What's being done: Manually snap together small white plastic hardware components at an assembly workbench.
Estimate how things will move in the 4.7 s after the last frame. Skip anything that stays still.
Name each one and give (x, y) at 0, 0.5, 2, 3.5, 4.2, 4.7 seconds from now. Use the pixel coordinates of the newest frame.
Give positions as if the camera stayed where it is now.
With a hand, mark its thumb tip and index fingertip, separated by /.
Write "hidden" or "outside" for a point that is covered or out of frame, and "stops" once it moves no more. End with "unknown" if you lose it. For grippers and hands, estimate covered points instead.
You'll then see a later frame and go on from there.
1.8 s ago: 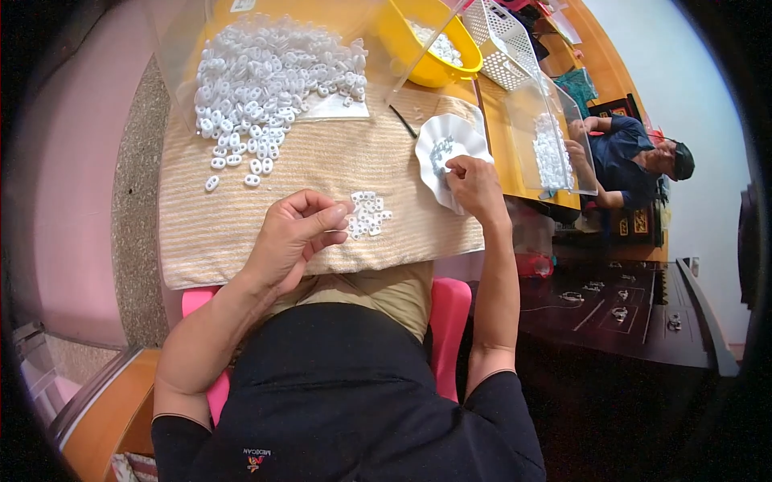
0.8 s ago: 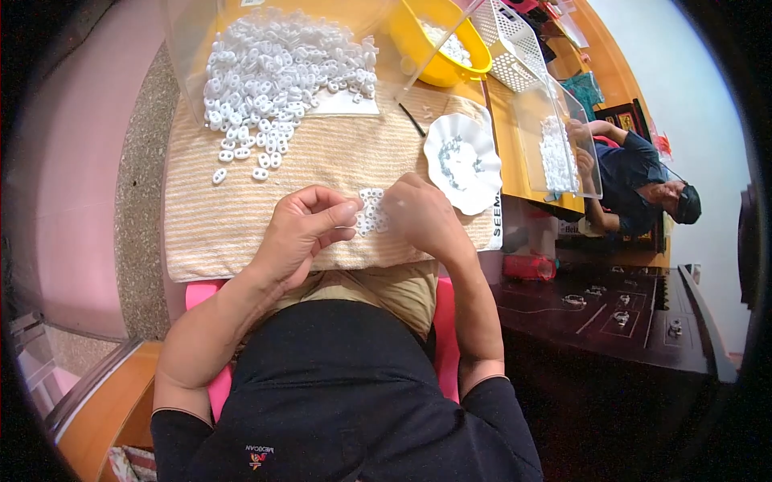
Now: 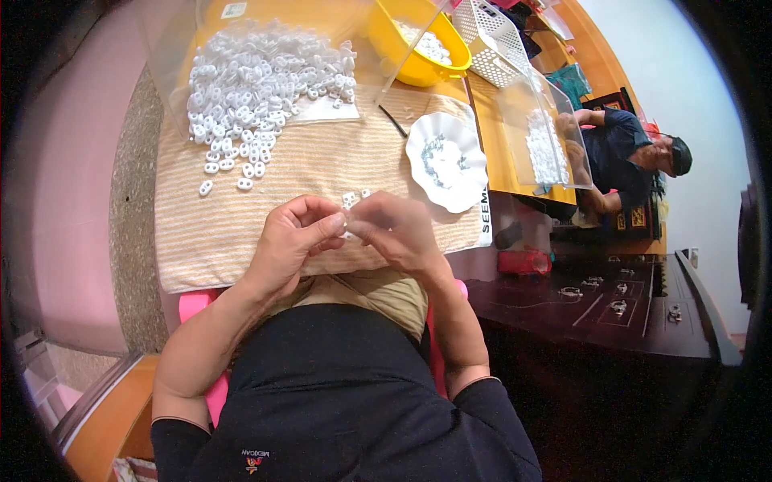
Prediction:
small white plastic insert: (347, 224) (363, 222) (345, 222) (343, 215) (347, 219) (348, 223)
right hand: (353, 225)/(359, 215) (371, 225)/(376, 212) (387, 212)/(384, 203) (354, 219)/(352, 214) stops

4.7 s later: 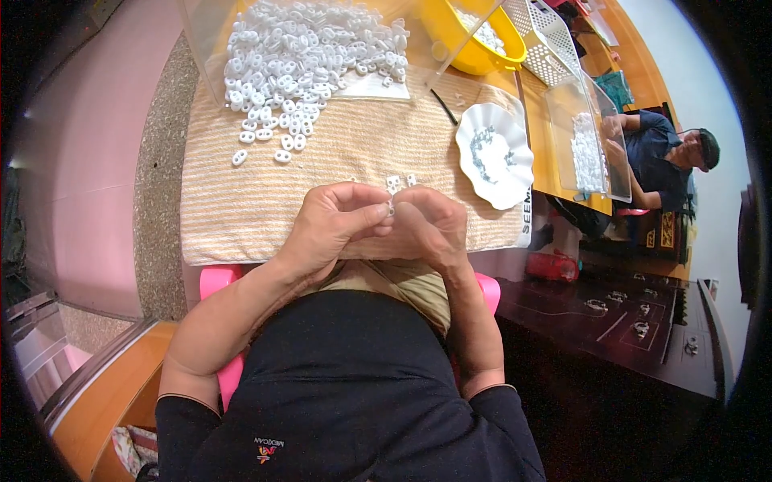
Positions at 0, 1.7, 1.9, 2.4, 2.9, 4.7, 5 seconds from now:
right hand: (400, 206)/(395, 204) (403, 206)/(394, 205) (400, 207)/(391, 209) (399, 209)/(392, 210) (397, 208)/(390, 209) (389, 106)/(391, 98) (395, 107)/(394, 94)

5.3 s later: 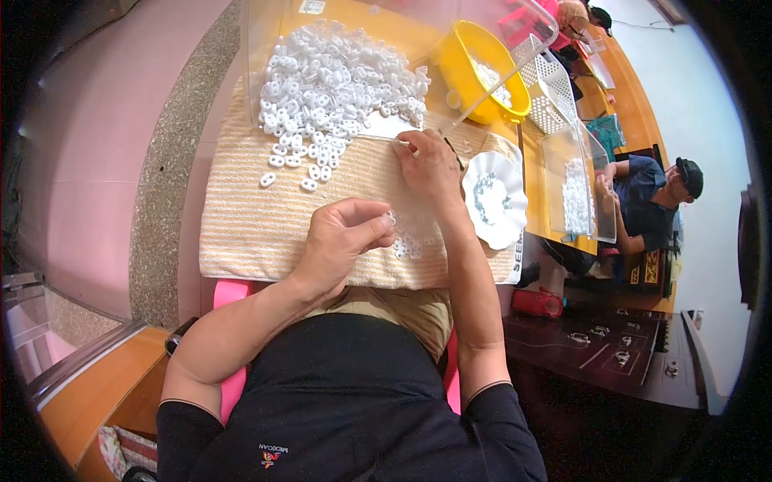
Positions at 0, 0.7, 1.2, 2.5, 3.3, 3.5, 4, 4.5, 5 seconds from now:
white oval two-hole plastic shell: hidden (388, 111) hidden hidden hidden (410, 184) (406, 207) (411, 205) (414, 212)
right hand: (403, 150)/(402, 140) (401, 119)/(400, 110) (402, 147)/(399, 137) (413, 180)/(410, 168) (412, 184)/(407, 173) (415, 198)/(412, 178) (407, 217)/(403, 196) (411, 210)/(405, 196) (421, 214)/(413, 204)

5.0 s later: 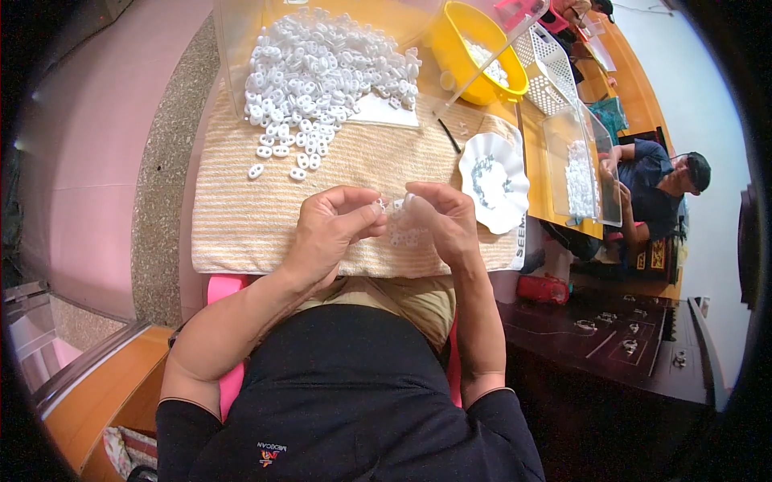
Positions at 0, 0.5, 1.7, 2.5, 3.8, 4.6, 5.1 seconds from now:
small white plastic insert: (381, 204) (383, 207) hidden (387, 215) (394, 218) hidden hidden
white oval two-hole plastic shell: (409, 198) (403, 202) (398, 209) (395, 212) (401, 218) (403, 230) (402, 229)
right hand: (416, 200)/(408, 189) (405, 209)/(400, 190) (403, 218)/(397, 197) (399, 222)/(392, 201) (404, 226)/(395, 206) (404, 240)/(395, 219) (405, 240)/(397, 229)

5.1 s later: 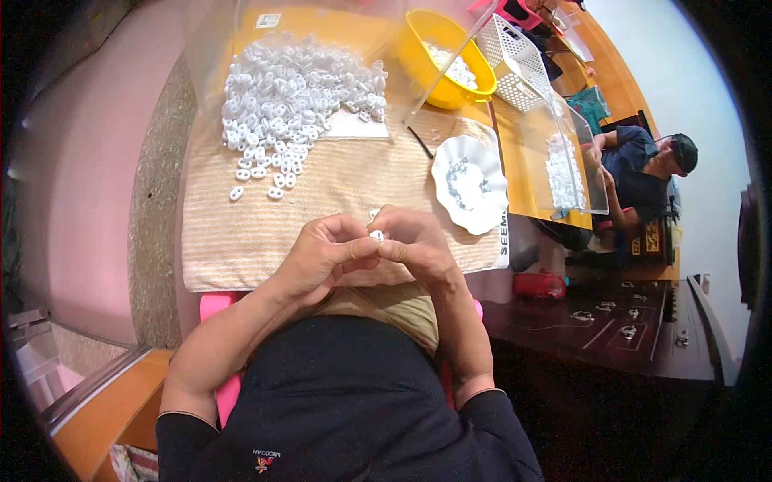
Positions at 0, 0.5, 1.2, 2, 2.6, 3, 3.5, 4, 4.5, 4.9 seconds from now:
left hand: (371, 240)/(369, 240) (366, 231)/(368, 232) (362, 223)/(362, 224) (360, 223)/(360, 223) (355, 217)/(357, 216) (337, 200)/(352, 194) (345, 210)/(354, 208) (351, 215)/(357, 212) stops
right hand: (379, 247)/(372, 237) (487, 148)/(494, 138) (435, 120)/(435, 112) (365, 140)/(371, 135) (369, 151)/(373, 148) (354, 204)/(353, 196) (435, 206)/(435, 191) (469, 194)/(464, 184) (466, 196)/(464, 190) (469, 199)/(468, 192)

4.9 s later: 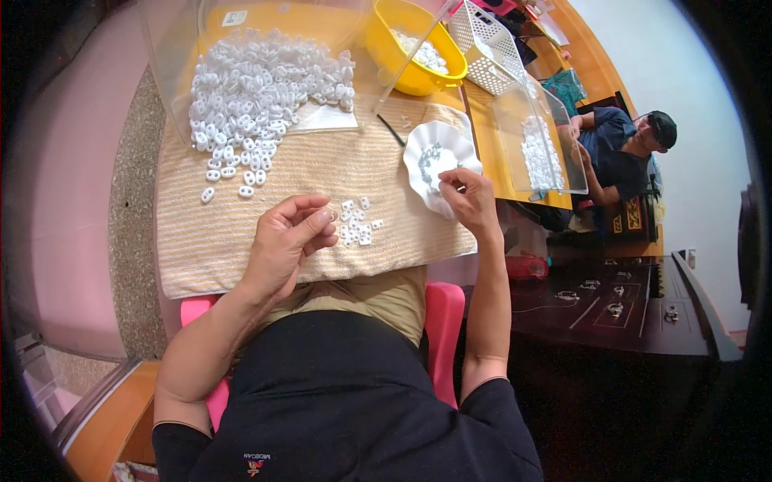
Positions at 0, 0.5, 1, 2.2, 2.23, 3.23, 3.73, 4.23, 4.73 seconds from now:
small metal spring: (442, 182) (405, 198) (349, 224) (347, 219) stops
left hand: (324, 212)/(329, 205) (340, 226)/(348, 219) (342, 227)/(348, 228) (340, 226)/(342, 225) (341, 226)/(342, 225) (338, 219)/(340, 221) stops
right hand: (444, 185)/(442, 178) (386, 221)/(381, 212) (354, 233)/(350, 224) (353, 225)/(349, 229) (354, 225)/(350, 228) (374, 179)/(376, 178) (351, 216)/(346, 220) (349, 223)/(345, 219) (355, 217)/(350, 212)

